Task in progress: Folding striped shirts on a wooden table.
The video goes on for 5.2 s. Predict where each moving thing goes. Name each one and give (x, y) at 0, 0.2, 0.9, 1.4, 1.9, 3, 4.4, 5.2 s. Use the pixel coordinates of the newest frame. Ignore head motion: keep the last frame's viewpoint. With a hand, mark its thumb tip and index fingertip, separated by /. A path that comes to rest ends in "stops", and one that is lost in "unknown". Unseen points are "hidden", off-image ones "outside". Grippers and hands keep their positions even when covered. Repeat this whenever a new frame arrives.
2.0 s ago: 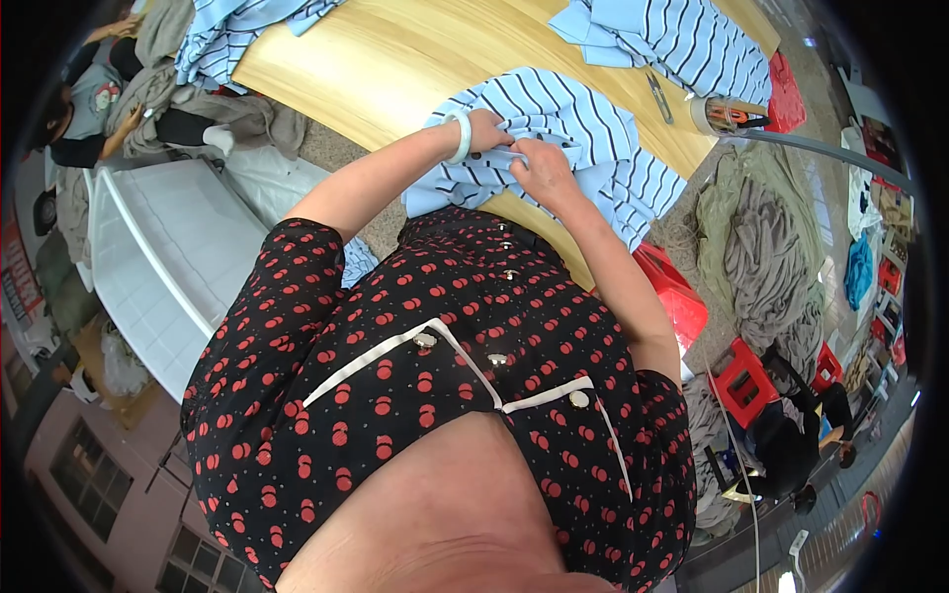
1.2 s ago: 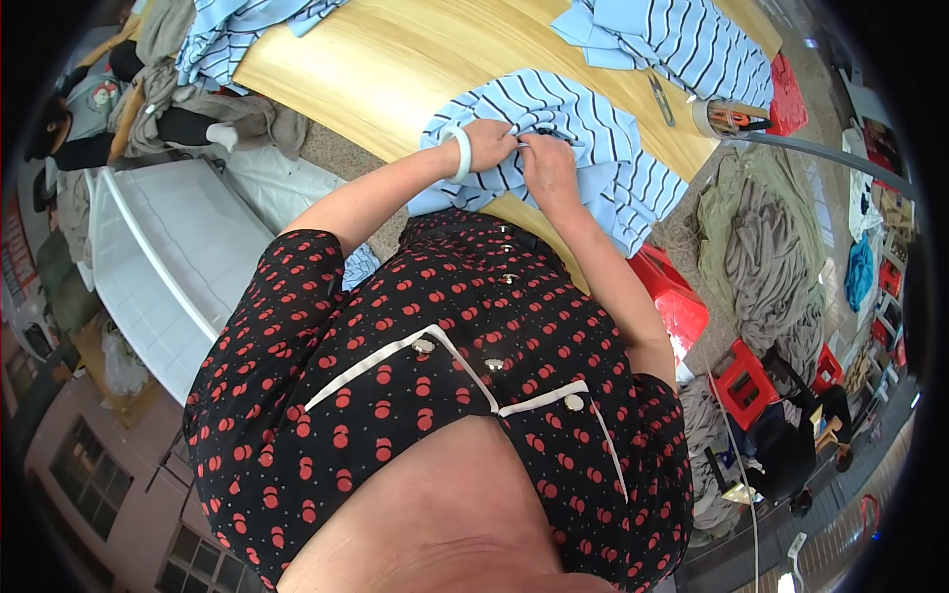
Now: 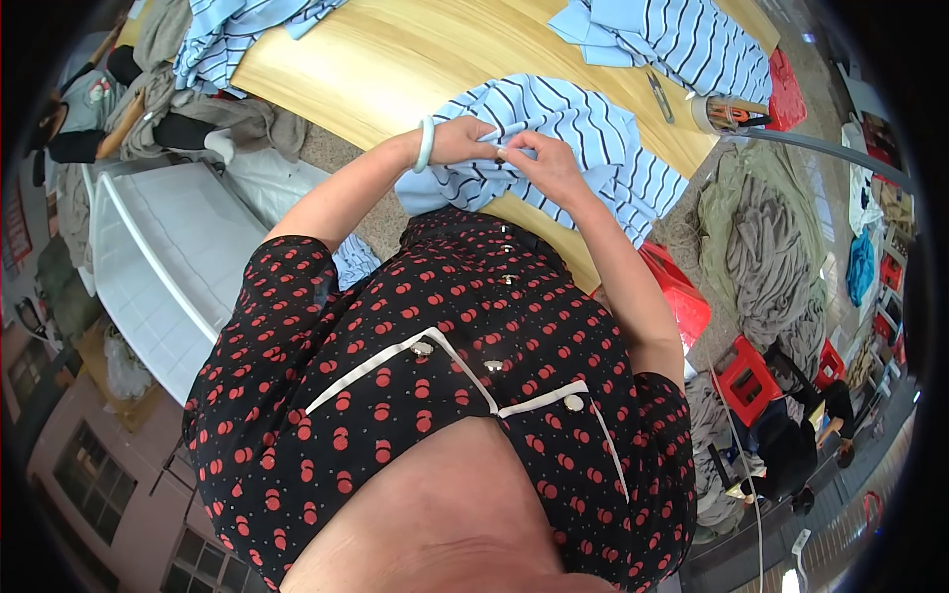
light blue striped cardigan: (552, 130) (545, 133) (555, 129) (563, 131) (563, 126) (576, 145) (558, 165) (572, 165)
left hand: (499, 153)/(492, 157) (483, 145)/(481, 148) (518, 130)/(513, 117) (524, 131)/(514, 137) (522, 127)/(520, 134) (516, 143)/(510, 143) (530, 138)/(538, 141) (546, 132)/(542, 137)
right hand: (513, 155)/(515, 151) (529, 157)/(532, 151) (526, 149)/(529, 145) (535, 143)/(532, 135) (536, 140)/(534, 133) (529, 147)/(530, 148) (554, 143)/(547, 138) (561, 143)/(556, 137)

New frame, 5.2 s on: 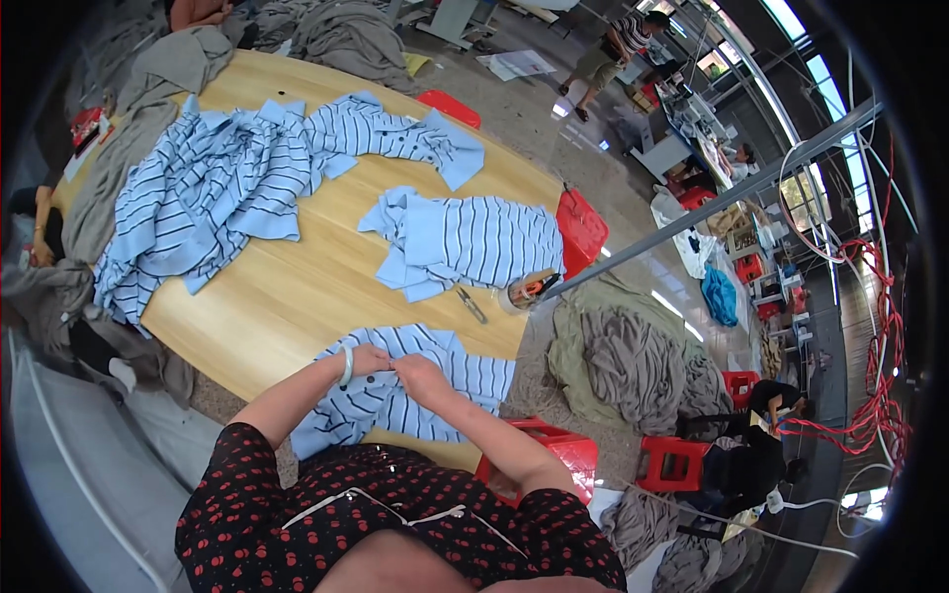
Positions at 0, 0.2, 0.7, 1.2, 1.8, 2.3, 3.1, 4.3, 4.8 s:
light blue striped cardigan: (415, 388) (410, 390) (397, 389) (391, 397) (397, 394) (401, 402) (411, 419) outside hidden
left hand: (390, 369)/(388, 373) (386, 370)/(382, 374) (398, 371)/(392, 371) (398, 374)/(393, 374) (385, 373)/(386, 379) (391, 386)/(392, 381) (407, 393)/(409, 392) outside (149, 461)/(150, 460)
right hand: (401, 375)/(397, 371) (396, 376)/(392, 373) (401, 366)/(394, 362) (406, 369)/(398, 365) (403, 371)/(395, 365) (410, 384)/(403, 380) (419, 389)/(412, 385) (342, 473)/(337, 467) (396, 406)/(394, 404)

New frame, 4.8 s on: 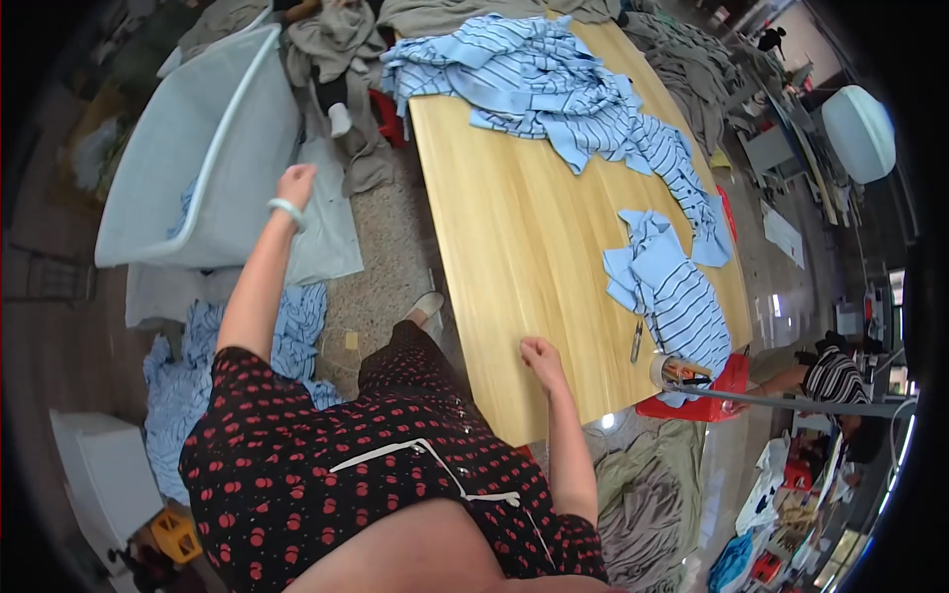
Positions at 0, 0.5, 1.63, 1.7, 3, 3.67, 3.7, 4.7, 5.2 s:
light blue striped cardigan: (477, 52) (505, 49) (508, 251) (513, 256) (537, 289) (535, 273) (534, 272) (531, 288) (536, 280)
left hand: (324, 167)/(321, 170) (498, 82)/(479, 65) (503, 245)/(502, 254) (488, 227)/(486, 239) (548, 258)/(537, 266) (508, 262)/(497, 253) (508, 261)/(497, 250) (510, 237)/(499, 232) (505, 248)/(491, 251)
right hand: (527, 349)/(525, 348) (505, 324)/(504, 325) (573, 312)/(572, 301) (581, 325)/(580, 314) (463, 277)/(467, 275) (502, 259)/(501, 257) (502, 258)/(501, 256) (504, 260)/(507, 263) (509, 253)/(511, 250)

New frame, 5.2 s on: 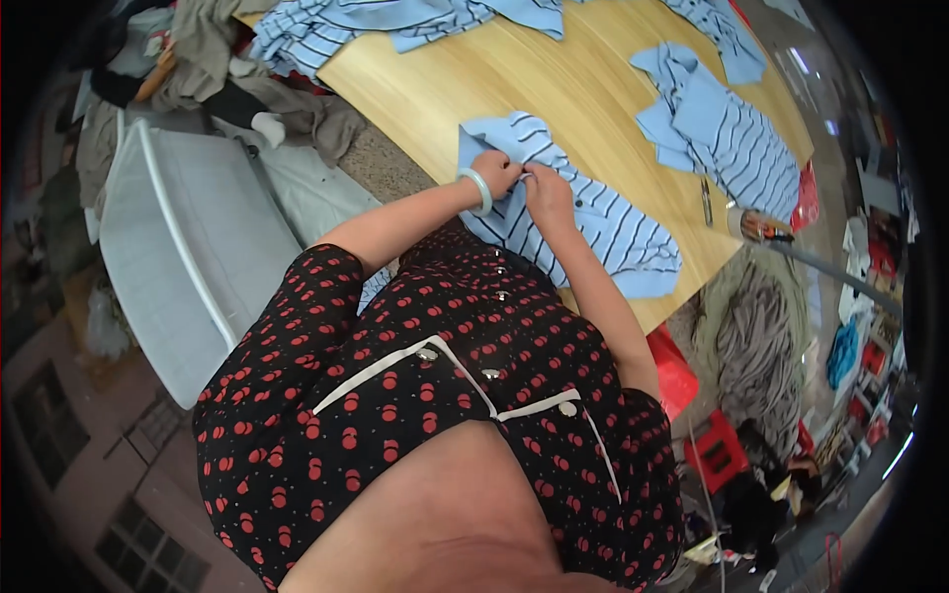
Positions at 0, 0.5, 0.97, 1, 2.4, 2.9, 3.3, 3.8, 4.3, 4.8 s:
right hand: (530, 177)/(529, 170) (531, 180)/(532, 176) (532, 183)/(529, 173) (532, 182)/(529, 172) (522, 192)/(523, 189) (526, 194)/(525, 188) (527, 187)/(525, 181) (532, 188)/(532, 180) (536, 184)/(537, 176) (539, 183)/(538, 184)

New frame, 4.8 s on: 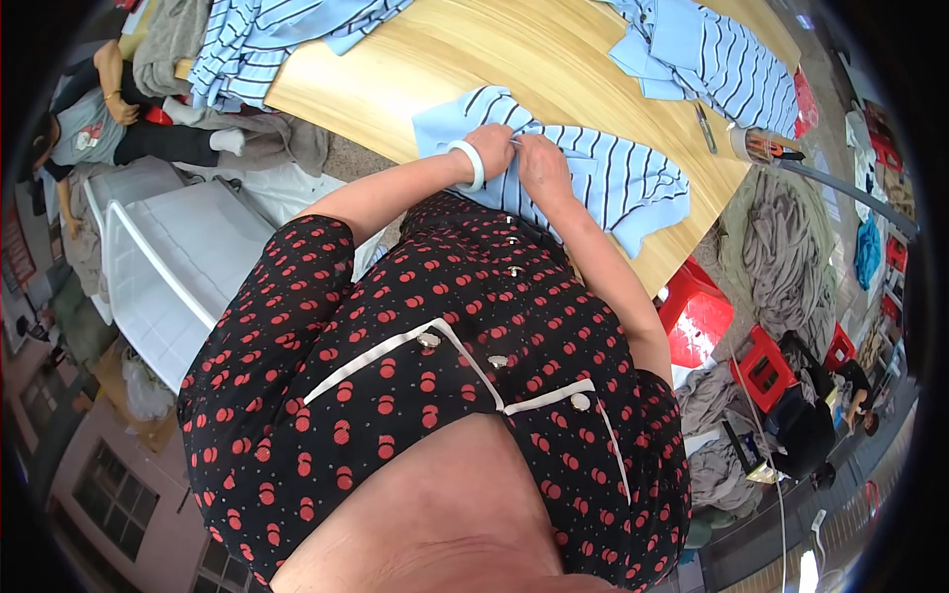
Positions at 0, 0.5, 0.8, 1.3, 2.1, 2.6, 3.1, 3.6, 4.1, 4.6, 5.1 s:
light blue striped cardigan: (572, 172) (574, 173) (572, 172) (560, 173) (573, 172) (572, 172) (573, 172) (572, 171) (570, 172) (566, 173) (553, 173)
left hand: (507, 145)/(504, 144) (503, 143)/(505, 144) (502, 149)/(504, 147) (506, 149)/(496, 144) (528, 155)/(523, 146) (533, 150)/(526, 146) (534, 149)/(526, 149) (533, 152)/(525, 149) (536, 152)/(529, 148) (530, 155)/(529, 153) (519, 153)/(510, 151)
right hand: (523, 148)/(523, 149) (526, 151)/(521, 145) (519, 154)/(519, 149) (539, 167)/(543, 160) (540, 163)/(536, 160) (542, 163)/(540, 156) (544, 156)/(545, 151) (544, 153)/(545, 155) (545, 154)/(543, 150) (546, 158)/(543, 153) (560, 174)/(563, 169)

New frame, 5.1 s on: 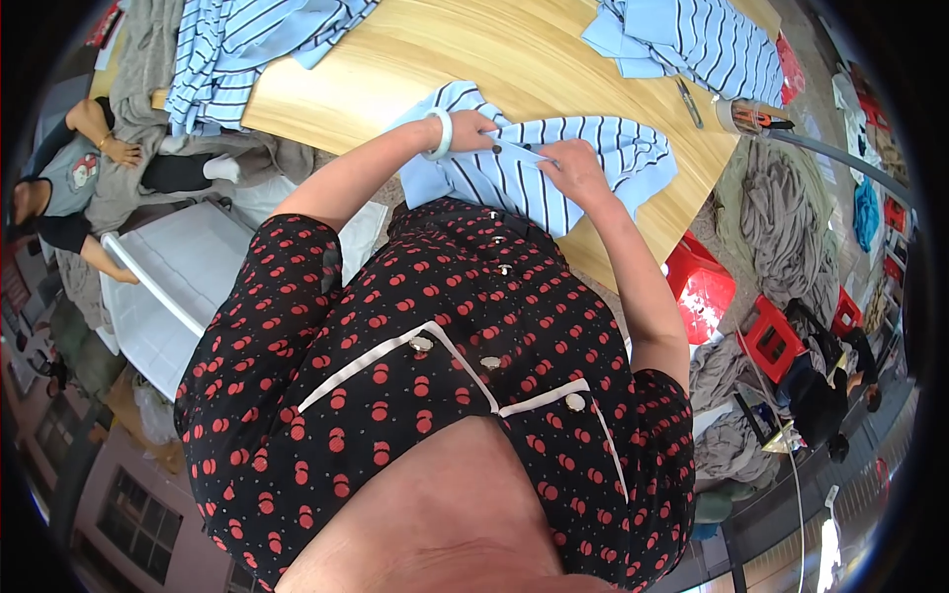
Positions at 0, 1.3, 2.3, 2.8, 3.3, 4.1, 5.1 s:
left hand: (498, 147)/(489, 145) (539, 140)/(527, 136) (528, 142)/(527, 142) (525, 150)/(529, 148) (523, 146)/(526, 144) (551, 154)/(548, 144) (561, 142)/(550, 143)
right hand: (541, 164)/(543, 158) (546, 148)/(548, 141) (547, 148)/(545, 140) (543, 156)/(543, 153) (568, 156)/(564, 151) (568, 161)/(564, 155) (573, 150)/(571, 145)

